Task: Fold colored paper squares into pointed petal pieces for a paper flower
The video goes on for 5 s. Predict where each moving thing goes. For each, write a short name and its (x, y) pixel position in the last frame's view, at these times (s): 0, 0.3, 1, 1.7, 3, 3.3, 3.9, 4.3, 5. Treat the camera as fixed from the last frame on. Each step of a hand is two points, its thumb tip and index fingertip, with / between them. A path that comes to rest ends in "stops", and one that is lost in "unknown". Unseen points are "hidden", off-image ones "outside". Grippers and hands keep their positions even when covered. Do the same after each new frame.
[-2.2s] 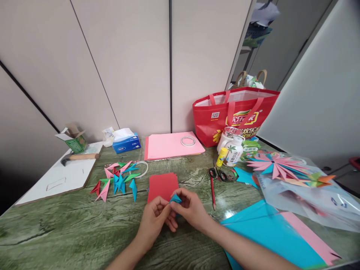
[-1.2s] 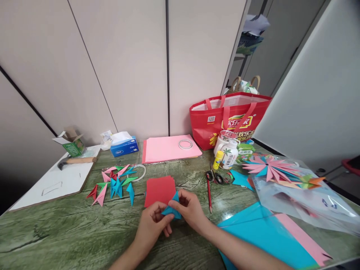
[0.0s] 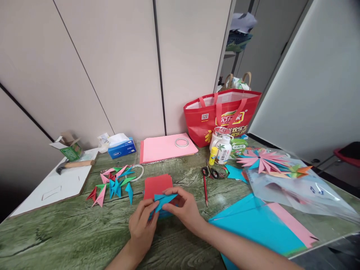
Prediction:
blue folded paper petal: (164, 200) (164, 201) (168, 200) (169, 202) (166, 200) (166, 202) (168, 204) (167, 201) (138, 183)
left hand: (156, 208)/(160, 204) (155, 208)/(158, 203) (164, 201)/(163, 203) (163, 204)/(161, 203) (162, 202)/(165, 202) (163, 203)/(167, 207) (168, 210)/(169, 210) (166, 204)/(168, 210) (142, 186)/(145, 196)
right hand: (163, 208)/(166, 196) (163, 209)/(166, 198) (165, 204)/(165, 200) (165, 203)/(165, 204) (166, 204)/(166, 200) (166, 202)/(167, 207) (165, 204)/(167, 206) (167, 199)/(171, 201) (169, 199)/(166, 187)

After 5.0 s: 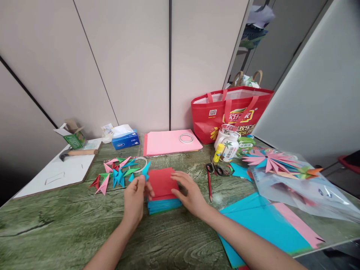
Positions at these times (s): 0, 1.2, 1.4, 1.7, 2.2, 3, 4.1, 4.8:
blue folded paper petal: (142, 173) (114, 183) stops
red paper square: (162, 183) (163, 184) (163, 183) (165, 185) (163, 186) (165, 183) (171, 171) (161, 179)
left hand: (146, 176)/(149, 186) (161, 198)/(161, 183) (161, 194)/(163, 189) (160, 189)/(163, 189) (152, 180)/(150, 173) (153, 181)/(149, 179) (167, 198)/(167, 190) (159, 185)/(157, 180)
right hand: (173, 191)/(170, 179) (170, 200)/(170, 178) (169, 199)/(170, 178) (172, 190)/(171, 190) (181, 178)/(177, 179) (177, 185)/(176, 180) (183, 177)/(181, 168) (180, 181)/(174, 177)

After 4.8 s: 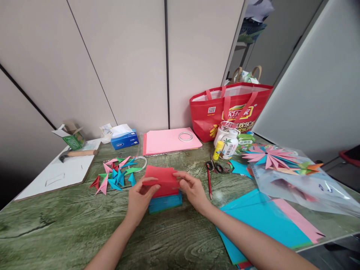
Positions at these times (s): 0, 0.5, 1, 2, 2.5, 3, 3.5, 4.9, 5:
red paper square: (160, 178) (150, 176) (145, 173) (147, 175) (160, 180) (164, 185) (166, 187) stops
left hand: (158, 184)/(157, 180) (149, 177)/(145, 171) (145, 175)/(142, 173) (147, 177)/(142, 174) (161, 186)/(154, 175) (160, 185)/(158, 180) (158, 183)/(158, 176) (156, 182)/(155, 179) (156, 183)/(155, 179)
right hand: (179, 180)/(174, 176) (173, 189)/(175, 171) (169, 208)/(165, 192) (171, 197)/(167, 192) (173, 189)/(178, 166) (173, 188)/(171, 181) (171, 192)/(171, 184) (171, 195)/(169, 184) (171, 195)/(169, 185)

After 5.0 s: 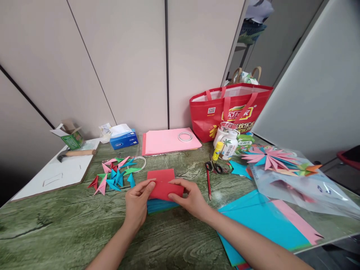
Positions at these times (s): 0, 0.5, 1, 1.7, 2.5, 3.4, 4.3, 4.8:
right hand: (170, 196)/(168, 185) (170, 194)/(172, 187) (170, 192)/(173, 189) (169, 191)/(170, 193) (171, 189)/(174, 191) stops

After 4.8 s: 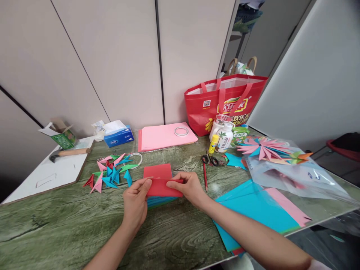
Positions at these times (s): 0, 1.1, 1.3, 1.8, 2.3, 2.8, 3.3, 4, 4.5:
red paper square: (165, 187) (165, 185) (168, 182) (168, 183) (168, 185) (168, 181) stops
left hand: (153, 181)/(152, 179) (166, 190)/(163, 184) (165, 188)/(164, 185) (164, 188)/(164, 185) (162, 189)/(167, 182) (158, 186)/(164, 180) (157, 184)/(162, 178) (158, 185)/(163, 178) (159, 186)/(164, 178)
right hand: (167, 184)/(171, 185) (169, 181)/(172, 183) (171, 178)/(174, 179) (171, 179)/(174, 181) (170, 181)/(173, 183) (169, 187)/(169, 177) (169, 187)/(167, 181) (171, 181)/(169, 177) (168, 190)/(167, 179)

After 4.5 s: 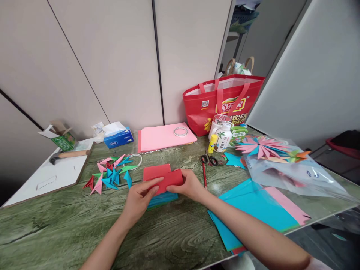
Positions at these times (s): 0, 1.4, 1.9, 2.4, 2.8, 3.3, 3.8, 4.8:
red paper square: (167, 181) (159, 179) (161, 183) (162, 181) (168, 172) (160, 181) (158, 183) (166, 185)
left hand: (158, 187)/(163, 179) (157, 187)/(155, 173) (161, 189)/(157, 170) (157, 186)/(140, 163) (140, 176)/(126, 162) (159, 184)/(159, 177) (161, 186)/(160, 182) (162, 192)/(167, 191)
right hand: (167, 190)/(167, 180) (173, 185)/(170, 174) (166, 192)/(169, 175) (166, 192)/(168, 177) (172, 181)/(172, 172) (170, 184)/(162, 177) (166, 187)/(162, 173) (168, 183)/(171, 170)

